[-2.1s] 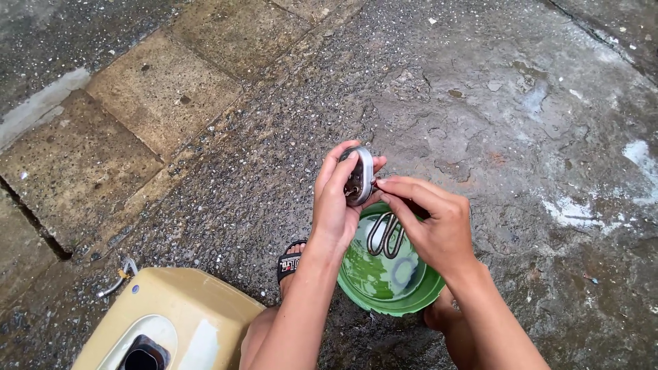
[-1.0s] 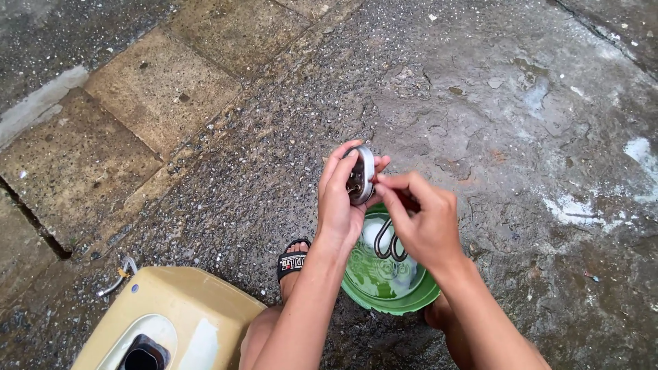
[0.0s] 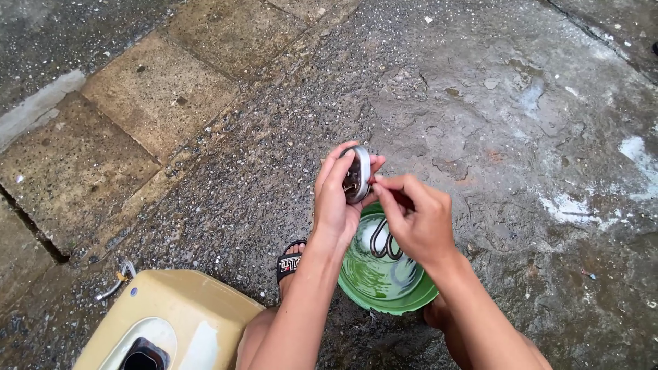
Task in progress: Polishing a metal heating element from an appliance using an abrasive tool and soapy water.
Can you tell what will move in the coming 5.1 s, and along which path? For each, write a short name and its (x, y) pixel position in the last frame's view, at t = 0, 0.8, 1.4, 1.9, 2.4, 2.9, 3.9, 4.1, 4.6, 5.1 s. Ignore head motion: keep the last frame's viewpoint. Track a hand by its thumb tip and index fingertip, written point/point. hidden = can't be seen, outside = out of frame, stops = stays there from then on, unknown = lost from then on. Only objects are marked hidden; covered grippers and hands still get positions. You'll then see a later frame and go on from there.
metal heating element: (371, 201) (366, 189) (364, 189) (374, 200) (345, 177) (321, 170) (368, 163) (391, 154) (381, 181) (329, 160)
small red abrasive tool: (396, 195) (394, 197) (390, 204) (410, 180) (417, 203) (413, 204) (400, 208) (395, 196) (419, 220) (434, 204)
left hand: (347, 150)/(352, 141) (345, 150)/(349, 145) (346, 148)/(348, 140) (346, 142)/(349, 134) (356, 165)/(348, 149) (337, 178)/(314, 163) (316, 180)/(310, 175) (346, 184)/(336, 173) (369, 176)/(382, 192) (382, 174)/(358, 160)
right hand: (380, 186)/(378, 186) (378, 189)/(377, 192) (377, 195)/(375, 200) (400, 171)/(398, 166) (414, 206)/(410, 198) (411, 277)/(412, 281) (381, 218)/(383, 192) (376, 199)/(378, 177) (410, 231)/(402, 217) (429, 205)/(420, 185)

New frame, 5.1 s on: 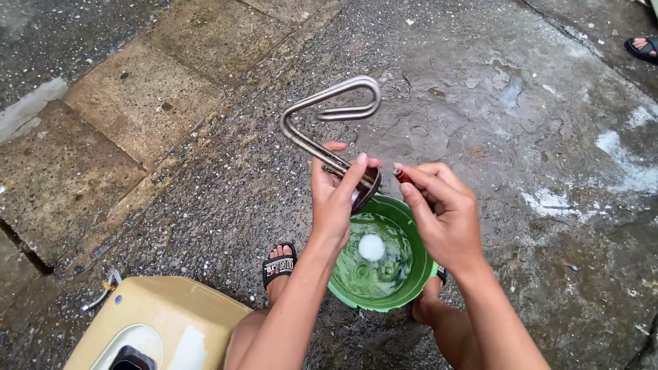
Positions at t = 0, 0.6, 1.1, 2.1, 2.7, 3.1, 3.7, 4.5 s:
metal heating element: (314, 147) (288, 157) (282, 164) (284, 167) (284, 162) (287, 162) stops
small red abrasive tool: (409, 184) (373, 181) (371, 183) (369, 183) (368, 189) (368, 195) (371, 194) (376, 187)
left hand: (362, 159)/(341, 147) (333, 142)/(325, 139) (336, 149)/(318, 140) (336, 155)/(316, 145) (336, 156)/(320, 145) (339, 157)/(323, 146) (339, 157)/(323, 148) (341, 159)/(328, 151)
right hand: (405, 185)/(396, 167) (365, 174)/(358, 157) (361, 180)/(354, 166) (364, 178)/(352, 164) (363, 183)/(351, 172) (362, 188)/(351, 177) (363, 185)/(352, 175) (368, 173)/(359, 162)

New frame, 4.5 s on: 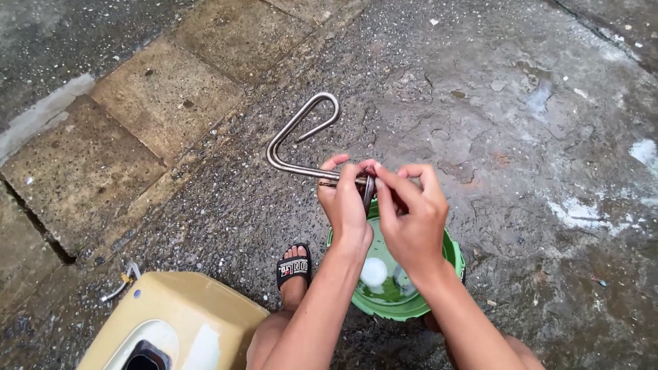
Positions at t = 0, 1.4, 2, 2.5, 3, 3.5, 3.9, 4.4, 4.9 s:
small red abrasive tool: (392, 195) (385, 205) (386, 203) (383, 211) (386, 210) (393, 199) (391, 213) (398, 199) (403, 199)
left hand: (356, 165)/(342, 156) (358, 166)/(344, 161) (358, 168)/(346, 161) (357, 168)/(347, 164) (358, 167)/(347, 162) (360, 168)/(349, 163) (362, 167)/(349, 163) (365, 168)/(354, 156) (369, 171)/(360, 154)
right hand: (384, 180)/(375, 169) (376, 196)/(367, 188) (376, 192)/(368, 184) (374, 199)/(367, 192) (374, 196)/(367, 188) (381, 191)/(375, 182) (378, 198)/(372, 186) (385, 194)/(379, 179) (390, 186)/(385, 170)

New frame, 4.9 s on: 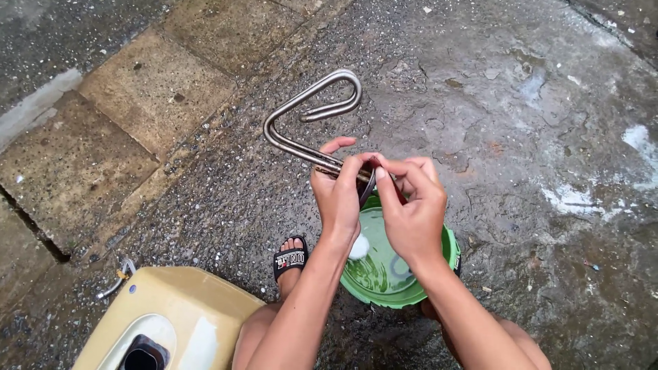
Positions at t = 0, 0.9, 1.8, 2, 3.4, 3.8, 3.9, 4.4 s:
metal heating element: (303, 151) (302, 145) (298, 152) (299, 151) (300, 153) (301, 155) (301, 155) (292, 166)
small red abrasive tool: (396, 186) (391, 178) (382, 191) (386, 192) (386, 193) (388, 193) (387, 180) (386, 191)
left hand: (361, 159)/(353, 141) (357, 157)/(347, 137) (339, 137)/(327, 134) (347, 149)/(324, 136) (348, 154)/(328, 140) (350, 156)/(330, 138) (350, 157)/(331, 138) (349, 153)/(336, 132)
right hand: (383, 173)/(378, 157) (383, 174)/(377, 160) (368, 185)/(361, 174) (371, 178)/(366, 166) (371, 181)/(366, 171) (376, 178)/(369, 168) (380, 171)/(372, 161) (373, 179)/(367, 168)

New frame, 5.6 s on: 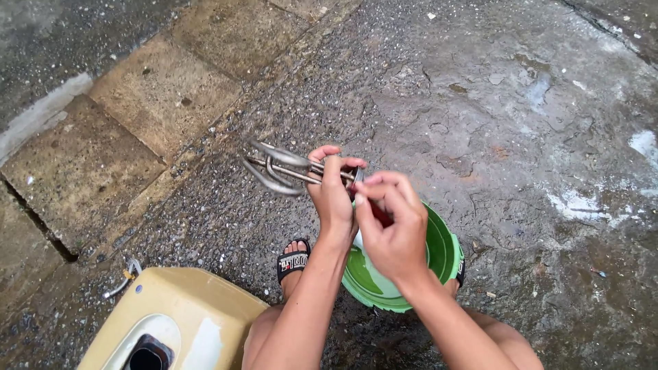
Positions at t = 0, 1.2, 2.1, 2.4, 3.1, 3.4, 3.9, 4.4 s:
metal heating element: (294, 171) (298, 161) (303, 157) (304, 156) (306, 151) (307, 148) (301, 148) (301, 148)
small red abrasive tool: (375, 209) (380, 194) (383, 191) (382, 198) (390, 190) (384, 194) (382, 198) (386, 191)
left hand: (343, 161)/(333, 150) (341, 161)/(333, 154) (345, 161)/(334, 157) (346, 159)/(336, 156) (359, 155)/(345, 152) (351, 157)/(350, 151) (349, 158)/(337, 154) (350, 160)/(336, 153)
right hand: (360, 197)/(354, 189) (371, 181)/(365, 175) (373, 179)/(365, 172) (372, 185)/(364, 179) (382, 177)/(375, 170) (373, 184)/(367, 176) (369, 185)/(363, 179) (377, 177)/(370, 170)

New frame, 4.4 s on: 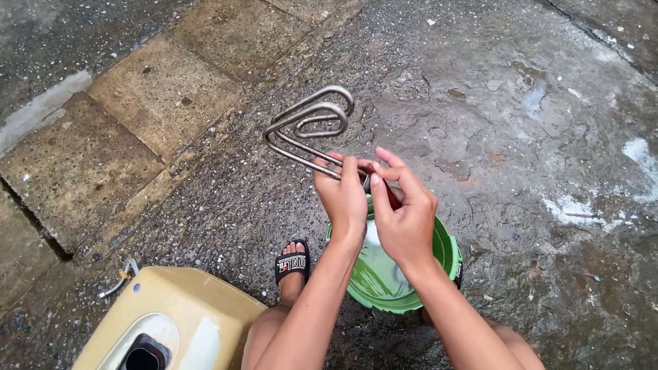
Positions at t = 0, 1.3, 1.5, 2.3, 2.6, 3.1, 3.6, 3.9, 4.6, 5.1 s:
metal heating element: (304, 148) (309, 148) (312, 148) (328, 144) (335, 142) (338, 141) (339, 142) (342, 142) (335, 142) (335, 142)
small red abrasive tool: (390, 192) (389, 194) (389, 200) (411, 190) (414, 199) (421, 203) (421, 205) (427, 203) (419, 205) (420, 203)
left hand: (353, 161)/(340, 154) (350, 158)/(334, 155) (354, 159)/(338, 156) (374, 159)/(355, 157) (381, 159)/(362, 155) (387, 160)/(369, 156) (389, 158)/(370, 153) (388, 162)/(369, 157) (384, 159)/(367, 155) (382, 162)/(365, 156)
right hand: (381, 179)/(374, 171) (378, 181)/(373, 173) (378, 184)/(372, 177) (400, 176)/(393, 165) (402, 184)/(397, 171) (413, 187)/(405, 176) (410, 190)/(406, 180) (416, 187)/(410, 178) (408, 191)/(403, 182) (409, 184)/(402, 174)

